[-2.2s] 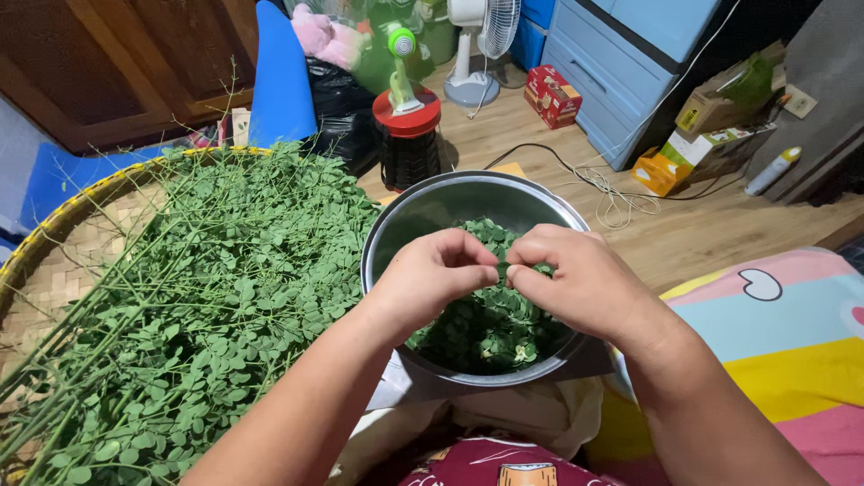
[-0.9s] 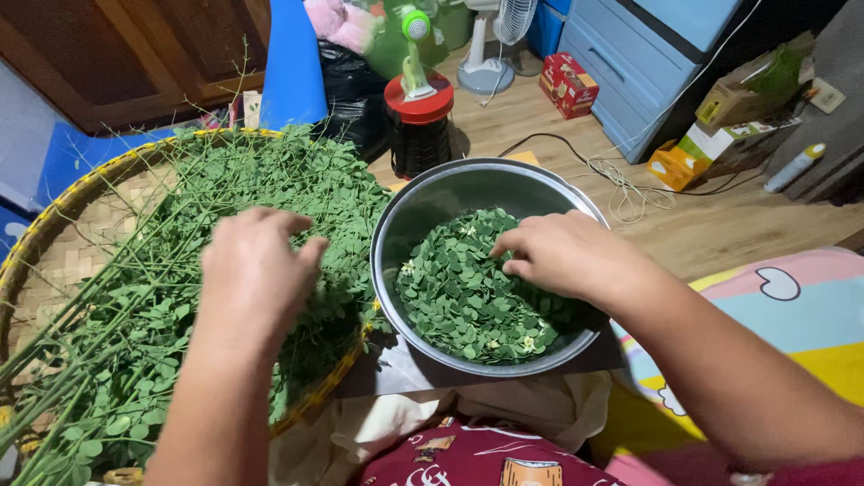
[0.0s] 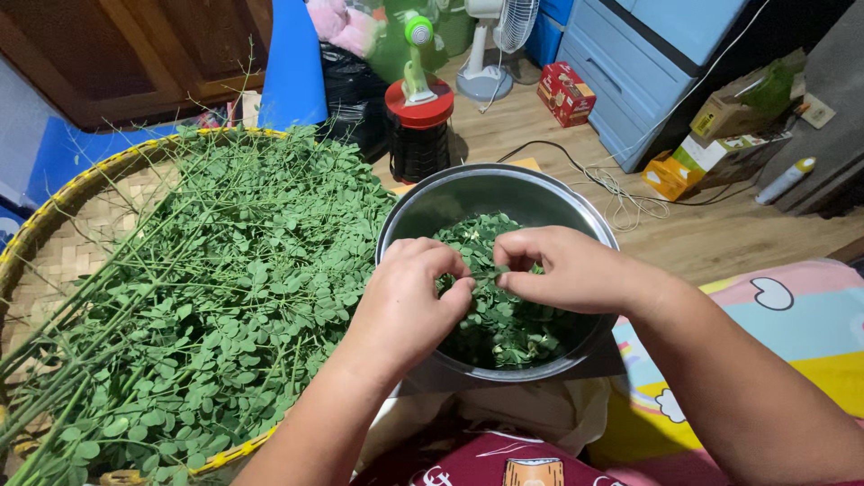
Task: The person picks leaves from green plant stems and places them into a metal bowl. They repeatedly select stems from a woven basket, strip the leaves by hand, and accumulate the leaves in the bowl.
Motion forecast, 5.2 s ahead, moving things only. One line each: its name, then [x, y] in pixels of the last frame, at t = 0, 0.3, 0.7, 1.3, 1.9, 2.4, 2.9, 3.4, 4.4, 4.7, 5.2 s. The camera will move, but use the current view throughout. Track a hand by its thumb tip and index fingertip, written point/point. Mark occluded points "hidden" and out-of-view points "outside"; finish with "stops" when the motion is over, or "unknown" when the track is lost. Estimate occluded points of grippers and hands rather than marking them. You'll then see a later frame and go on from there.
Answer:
small green leafy sprig: [486, 277] [477, 280] [448, 269] [452, 274] [482, 284] hidden hidden hidden hidden hidden hidden
small green leafy sprig: hidden hidden hidden hidden hidden hidden hidden [525, 256] [527, 253] [501, 249] [526, 260]
left hand: [468, 285]/[460, 279] [470, 286]/[462, 282] [435, 274]/[433, 271] [443, 280]/[442, 276] [473, 291]/[469, 276] [343, 244]/[334, 240] [461, 278]/[462, 250] [453, 273]/[466, 246] [515, 261]/[507, 254] [492, 253]/[485, 246] [512, 269]/[505, 262]
right hand: [500, 288]/[508, 282] [488, 293]/[494, 294] [501, 278]/[516, 286] [487, 272]/[489, 263] [491, 285]/[462, 209] [506, 262]/[504, 233] [506, 286]/[505, 274] [532, 257]/[530, 252] [538, 253]/[545, 256] [553, 243]/[558, 247] [539, 257]/[543, 257]

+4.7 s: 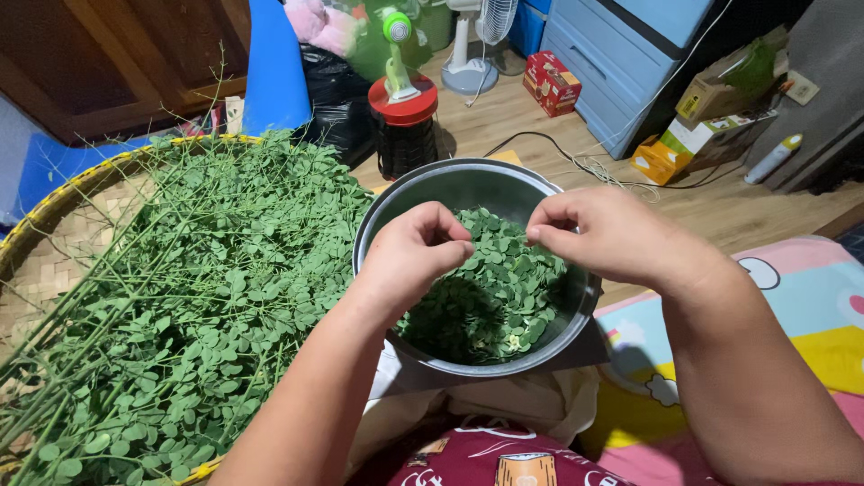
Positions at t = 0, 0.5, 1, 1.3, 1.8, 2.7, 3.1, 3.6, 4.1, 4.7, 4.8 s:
small green leafy sprig: [479, 246] [504, 256] [471, 253] [479, 260] hidden hidden hidden hidden hidden hidden hidden
small green leafy sprig: hidden hidden hidden hidden hidden [503, 276] [479, 264] [498, 268] hidden hidden hidden
left hand: [470, 250]/[463, 243] [490, 265]/[483, 258] [460, 258]/[455, 257] [460, 261]/[455, 258] [293, 265]/[279, 254] [500, 282]/[488, 275] [471, 271]/[464, 266] [493, 279]/[486, 259] [352, 231]/[347, 226] [439, 262]/[433, 267] [446, 233]/[436, 233]
right hand: [530, 237]/[536, 240] [516, 252]/[521, 251] [514, 255]/[511, 245] [503, 262]/[500, 251] [493, 306]/[503, 287] [507, 279]/[505, 268] [534, 262]/[532, 252] [522, 272]/[525, 266] [534, 261]/[514, 253] [530, 214]/[518, 204] [535, 211]/[523, 202]

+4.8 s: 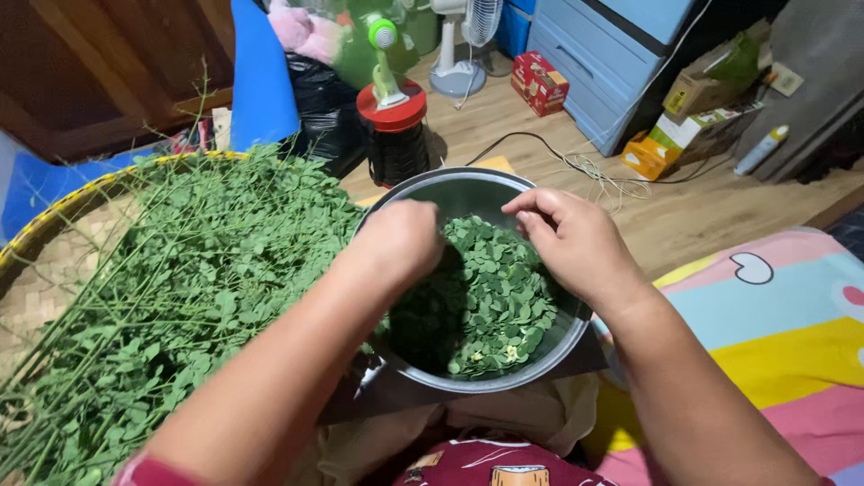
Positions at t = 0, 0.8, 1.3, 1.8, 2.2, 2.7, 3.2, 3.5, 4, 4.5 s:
small green leafy sprig: hidden [482, 248] [495, 254] [506, 229] [507, 240] hidden hidden hidden hidden hidden
small green leafy sprig: hidden hidden hidden hidden hidden hidden hidden [474, 281] [475, 267] [485, 266]
left hand: [435, 242]/[425, 242] [476, 280]/[482, 229] [496, 270]/[490, 239] [471, 242]/[463, 234] [491, 257]/[481, 241] [347, 236]/[344, 230] [379, 271]/[371, 250] [470, 289]/[466, 266] [462, 265]/[461, 265] [467, 276]/[462, 277]
right hand: [523, 218]/[510, 209] [504, 251]/[496, 234] [503, 252]/[502, 247] [540, 221]/[542, 217] [526, 234]/[529, 229] [508, 264]/[500, 253] [486, 283]/[491, 270] [487, 294]/[487, 277] [498, 277]/[490, 260] [504, 264]/[503, 257]

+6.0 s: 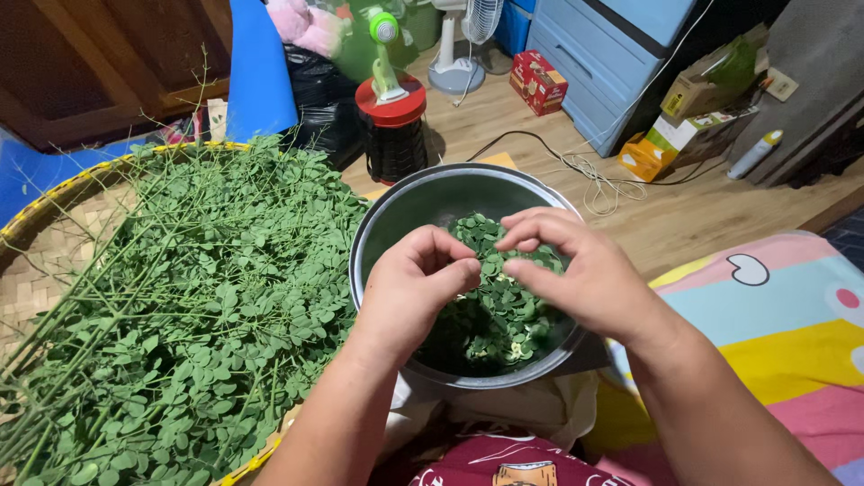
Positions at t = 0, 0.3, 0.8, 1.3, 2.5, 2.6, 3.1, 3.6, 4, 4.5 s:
left hand: [475, 267]/[469, 261] [485, 274]/[479, 267] [475, 277]/[471, 253] [294, 278]/[284, 272] [453, 281]/[449, 280] [450, 282]/[447, 281] [460, 287]/[466, 257] [434, 259]/[435, 255] [444, 275]/[449, 240] [438, 266]/[440, 259]
right hand: [511, 269]/[506, 255] [505, 267]/[504, 262] [504, 268]/[504, 261] [452, 328]/[451, 304] [466, 284]/[466, 271] [469, 279]/[472, 268] [486, 276]/[492, 261] [483, 281]/[492, 273] [483, 279]/[492, 272] [492, 276]/[498, 270]

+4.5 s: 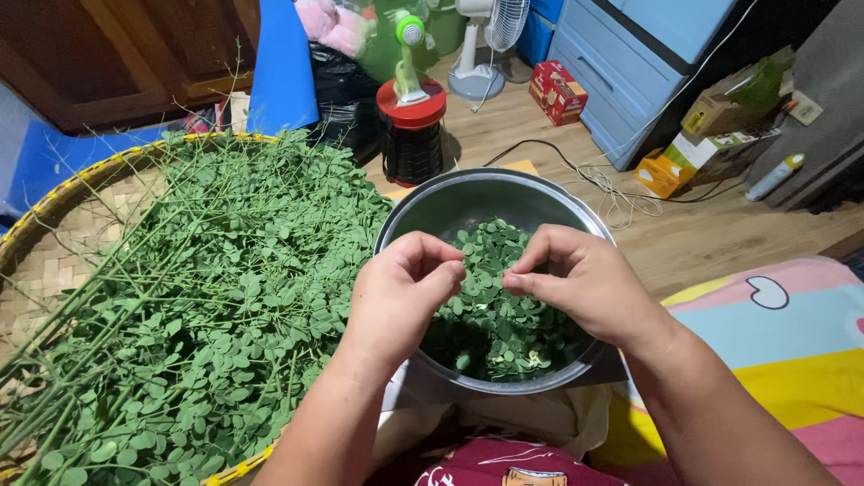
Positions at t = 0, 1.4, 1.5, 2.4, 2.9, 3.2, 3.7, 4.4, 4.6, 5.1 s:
small green leafy sprig: hidden hidden hidden [464, 285] [474, 267] [500, 279] [480, 271] hidden hidden hidden
left hand: [461, 268]/[462, 261] [317, 247]/[315, 248] [288, 253]/[284, 250] [457, 281]/[450, 273] [468, 274]/[463, 275] [494, 279]/[491, 276] [474, 273]/[466, 267] [390, 232]/[390, 226] [313, 236]/[306, 216] [431, 274]/[427, 244]
right hand: [513, 281]/[520, 275] [500, 281]/[489, 258] [498, 274]/[481, 258] [477, 289]/[470, 275] [511, 283]/[507, 277] [514, 291]/[511, 284] [544, 282]/[542, 277] [521, 280]/[507, 265] [492, 285]/[467, 260] [492, 268]/[493, 259]

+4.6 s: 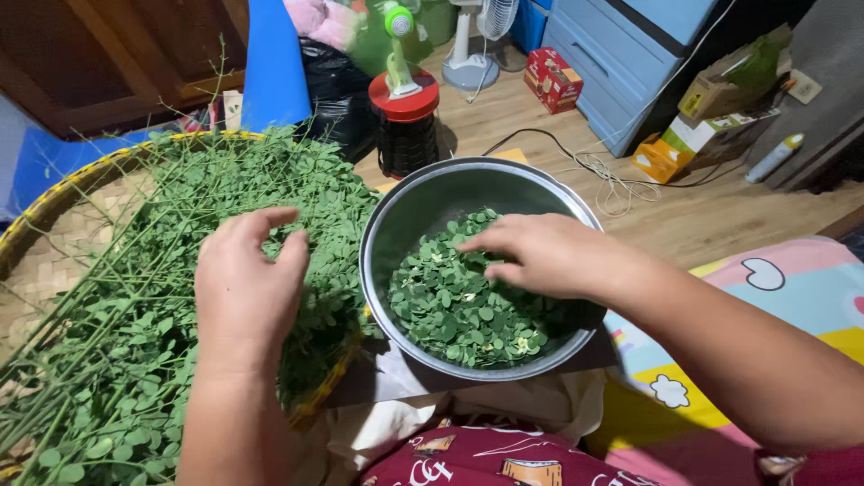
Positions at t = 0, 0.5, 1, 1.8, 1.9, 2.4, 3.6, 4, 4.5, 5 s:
small green leafy sprig: hidden [477, 249] [489, 246] [493, 254] [491, 259] [489, 256] [494, 267] [487, 269] [492, 269] [499, 266]
left hand: [304, 228]/[296, 209] [423, 264]/[419, 234] [464, 269]/[459, 268] [475, 269]/[470, 257] [481, 270]/[472, 262] [468, 266]/[463, 262] [484, 275]/[479, 264] [474, 275]/[472, 273] [481, 282]/[479, 279] [493, 283]/[491, 283]
right hand: [487, 274]/[461, 249] [486, 256]/[487, 247] [500, 248]/[499, 246] [503, 258]/[506, 259] [499, 262]/[504, 263] [510, 253]/[515, 256] [501, 262]/[502, 263] [510, 261]/[508, 256] [504, 261]/[502, 257] [515, 253]/[508, 248]

